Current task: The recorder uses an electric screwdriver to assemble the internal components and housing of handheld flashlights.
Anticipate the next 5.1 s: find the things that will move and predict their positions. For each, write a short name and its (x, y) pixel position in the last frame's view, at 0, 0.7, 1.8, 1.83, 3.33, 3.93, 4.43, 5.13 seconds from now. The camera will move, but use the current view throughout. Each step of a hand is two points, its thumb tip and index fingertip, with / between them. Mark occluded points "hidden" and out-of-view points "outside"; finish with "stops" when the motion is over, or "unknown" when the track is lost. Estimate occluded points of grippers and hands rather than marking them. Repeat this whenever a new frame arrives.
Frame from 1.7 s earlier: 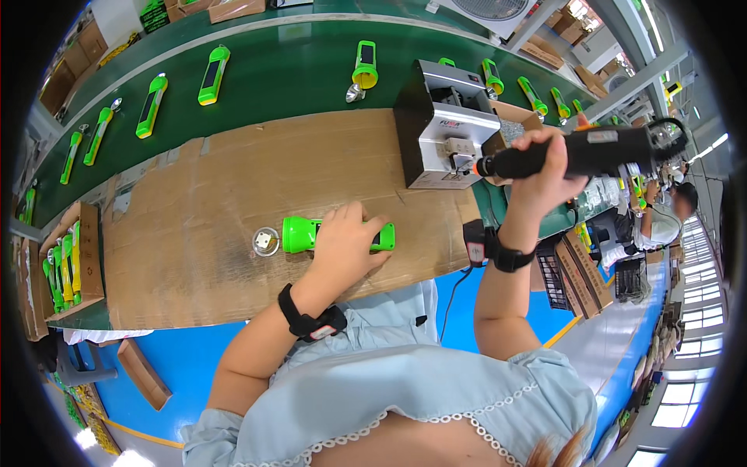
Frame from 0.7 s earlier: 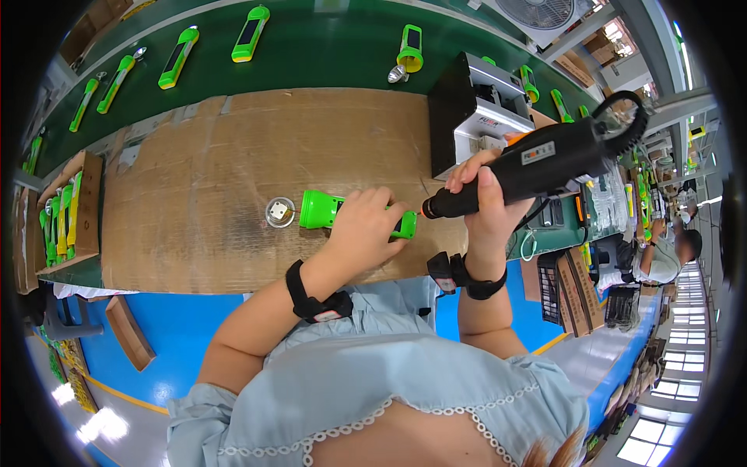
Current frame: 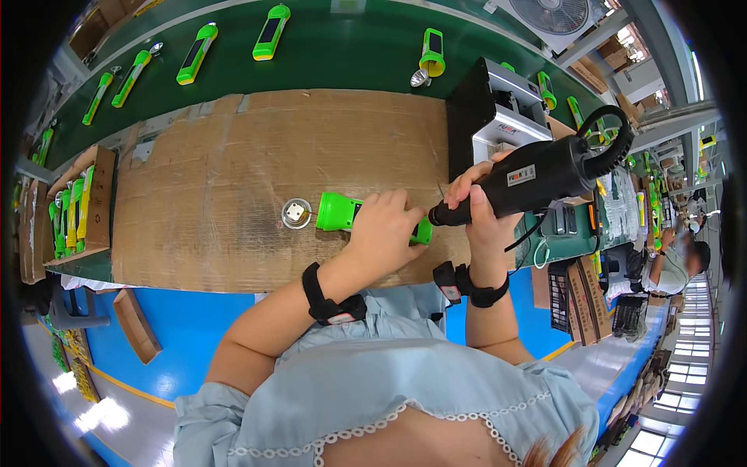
black electric screwdriver: (528, 180) (606, 153) (516, 212) (512, 212) (582, 146) (526, 170) (510, 156) (446, 146)
green and yellow flashlight: (371, 218) (382, 223) (382, 219) (381, 218) (406, 225) (393, 229) (389, 223) (388, 221)
left hand: (420, 246)/(421, 216) (388, 225)/(388, 193) (385, 233)/(381, 202) (385, 233)/(381, 202) (355, 237)/(371, 203) (360, 238)/(372, 205) (361, 237)/(371, 198) (366, 234)/(371, 197)
right hand: (465, 185)/(491, 156) (589, 132)/(608, 130) (454, 209)/(489, 161) (449, 209)/(485, 161) (560, 138)/(575, 116) (451, 180)/(490, 134) (428, 171)/(471, 136) (382, 176)/(407, 133)

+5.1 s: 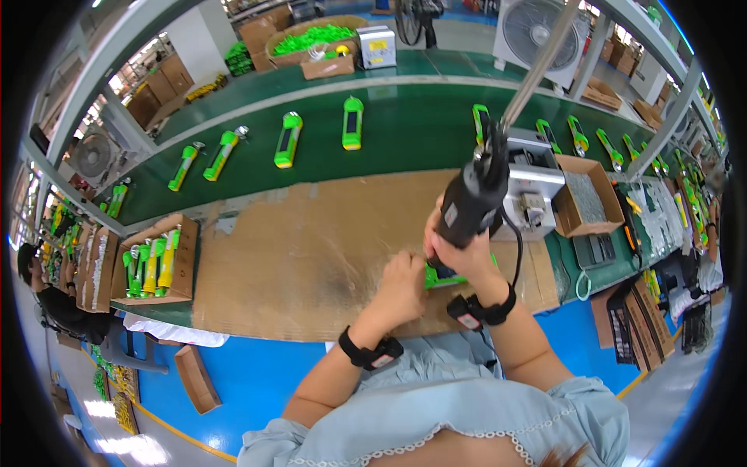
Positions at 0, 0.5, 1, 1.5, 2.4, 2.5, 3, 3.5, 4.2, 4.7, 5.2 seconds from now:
black electric screwdriver: (469, 207) (543, 193) (492, 206) (465, 213) (572, 208) (597, 210) (591, 158) (591, 215) (561, 228) (563, 246) (551, 234)
green and yellow flashlight: (439, 274) (441, 261) (450, 129) stops
green and yellow flashlight: (353, 123) (353, 123) (353, 123) (312, 129) (384, 275) (410, 288) (450, 268) (447, 269) (443, 270) stops
green and yellow flashlight: (287, 140) (287, 140) (287, 140) (288, 134) (303, 246) stops
left hand: (423, 290)/(424, 259) (429, 289)/(415, 263) (407, 132)/(378, 127) (314, 155)/(293, 149) (402, 319)/(398, 270) (418, 329)/(420, 281) (464, 282)/(457, 253) (464, 280)/(455, 253) (469, 280)/(456, 256) stops
right hand: (427, 237)/(440, 202) (494, 211)/(513, 164) (448, 219)/(483, 189) (423, 231)/(456, 194) (547, 202)/(574, 187) (572, 195)/(600, 188) (564, 155)/(586, 148) (561, 216)/(570, 191) (518, 234)/(540, 208) (524, 245)/(555, 214) (512, 237)/(533, 214)

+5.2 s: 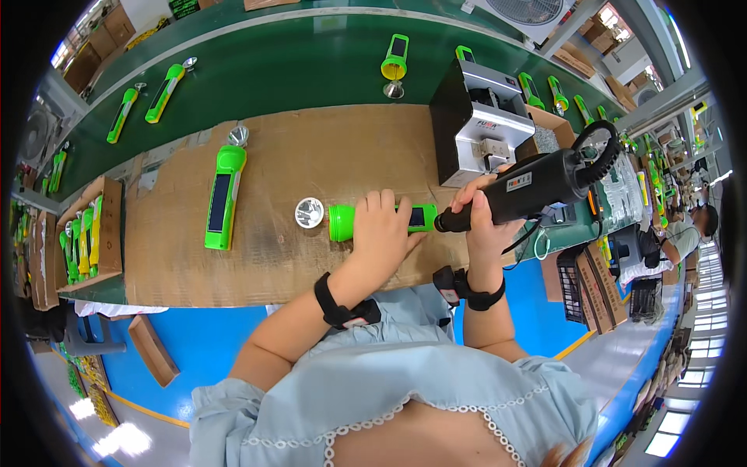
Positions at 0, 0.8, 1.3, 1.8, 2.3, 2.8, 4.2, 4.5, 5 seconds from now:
black electric screwdriver: (519, 190) (598, 157) (573, 157) (530, 173) (512, 177) (577, 127) (501, 216) stops
left hand: (419, 236)/(403, 209) (423, 235)/(415, 207) (421, 246)/(426, 218) (421, 245)/(418, 220) (427, 246)/(423, 218) (415, 246)/(420, 215) (385, 244)/(378, 214) (384, 243)/(379, 212) (379, 241)/(375, 213)
right hand: (472, 188)/(500, 165) (572, 134)/(597, 122) (540, 145)/(551, 121) (489, 171)/(494, 163) (470, 182)/(493, 157) (550, 113)/(571, 113) (439, 216)/(471, 163) (441, 213)/(474, 158) (451, 226)/(477, 157)

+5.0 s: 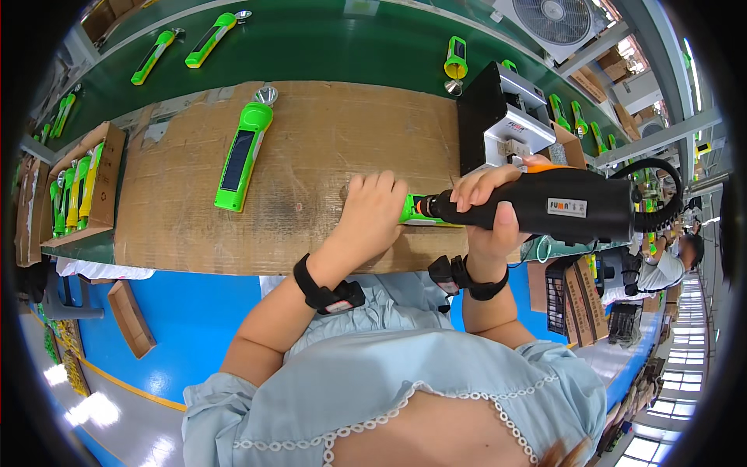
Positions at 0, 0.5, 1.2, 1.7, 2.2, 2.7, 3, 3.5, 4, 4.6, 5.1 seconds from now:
black electric screwdriver: (539, 205) (533, 198) (534, 205) (532, 200) (534, 211) (520, 215) (516, 214) (617, 190) (593, 138) (570, 199) (545, 195)
green and yellow flashlight: (411, 209) (409, 208) (412, 216) (408, 214) (410, 217) (411, 219) (411, 219) (426, 218) (434, 223) (427, 225) (421, 223)
left hand: (397, 223)/(399, 194) (399, 221)/(396, 193) (406, 235)/(407, 203) (405, 227)/(409, 202) (395, 234)/(407, 200) (396, 237)/(406, 203) (396, 238)/(406, 203) (393, 239)/(403, 203) (382, 240)/(397, 208) stops
right hand: (502, 206)/(525, 151) (494, 204)/(520, 149) (489, 209)/(508, 159) (490, 201)/(512, 156) (490, 209)/(517, 164) (466, 213)/(498, 170) (452, 216)/(484, 171) (603, 168)/(624, 155) (571, 119)/(589, 122) (540, 192)/(559, 151) (492, 188)/(525, 143)

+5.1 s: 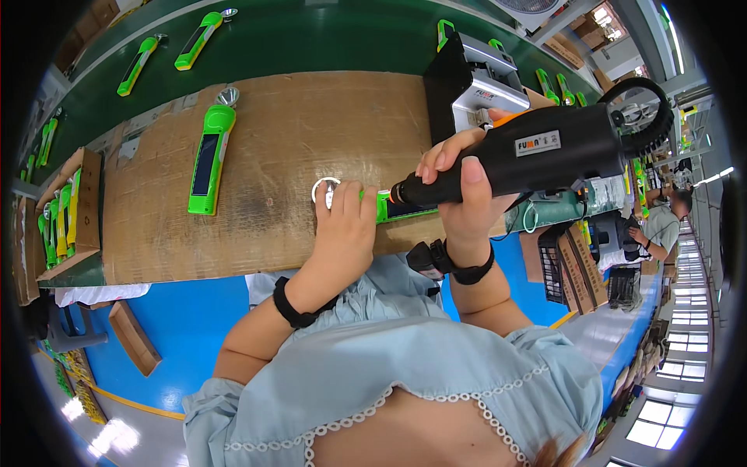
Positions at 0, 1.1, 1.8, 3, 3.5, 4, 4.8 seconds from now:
black electric screwdriver: (516, 159) (486, 129) (469, 109) (579, 128) (564, 93) (572, 190) (534, 179)
green and yellow flashlight: (391, 204) (409, 201) (422, 97) (440, 28) stops
green and yellow flashlight: (210, 160) (210, 160) (210, 160) (353, 192) (399, 197) stops
left hand: (360, 227)/(371, 189) (363, 223)/(371, 186) (344, 137)/(329, 112) (361, 219)/(356, 182) (407, 215)/(403, 186) (409, 214)/(408, 184) (412, 219)/(408, 183)
right hand: (455, 158)/(488, 107) (415, 151)/(440, 98) (447, 127)/(483, 94) (543, 114)/(561, 113) (539, 82)/(555, 83) (529, 179)/(553, 149) (476, 179)/(496, 164)

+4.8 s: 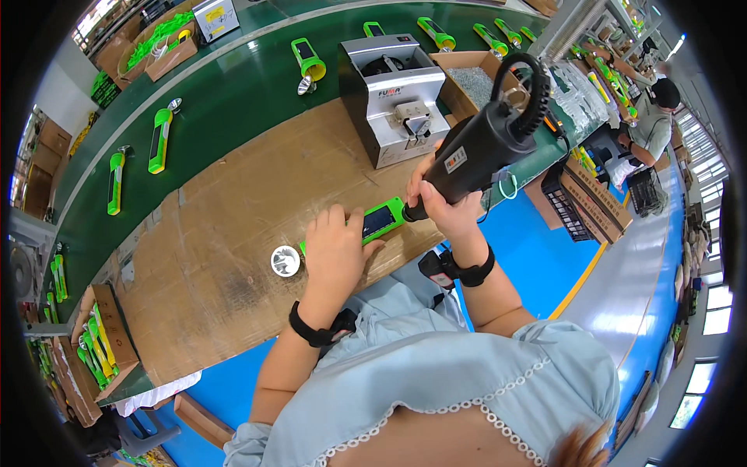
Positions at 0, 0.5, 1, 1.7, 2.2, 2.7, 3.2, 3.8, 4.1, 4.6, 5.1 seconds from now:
black electric screwdriver: (472, 158) (531, 153) (479, 57) (476, 125) (445, 122) (439, 131) (501, 63) (475, 89) (495, 66) (469, 89) (420, 196)
green and yellow flashlight: (356, 229) (354, 230) (356, 232) (353, 232) (354, 233) (354, 233) (353, 233) (347, 236) (349, 232) (347, 235) (336, 239)
left hand: (379, 243)/(360, 212) (374, 240)/(358, 215) (375, 242)/(360, 214) (375, 239)/(360, 210) (376, 239)/(361, 209) (373, 240)/(359, 210) (372, 241)/(359, 212) (347, 256)/(327, 230) (348, 253)/(329, 226) stops
right hand: (408, 187)/(424, 162) (477, 159)/(498, 97) (434, 62)/(455, 53) (421, 143)/(437, 98) (398, 147)/(412, 111) (394, 160)/(400, 120) (452, 66)/(472, 36) (432, 91)/(447, 62) (450, 56)/(474, 45) (430, 90)/(438, 56) (361, 227)/(372, 153)

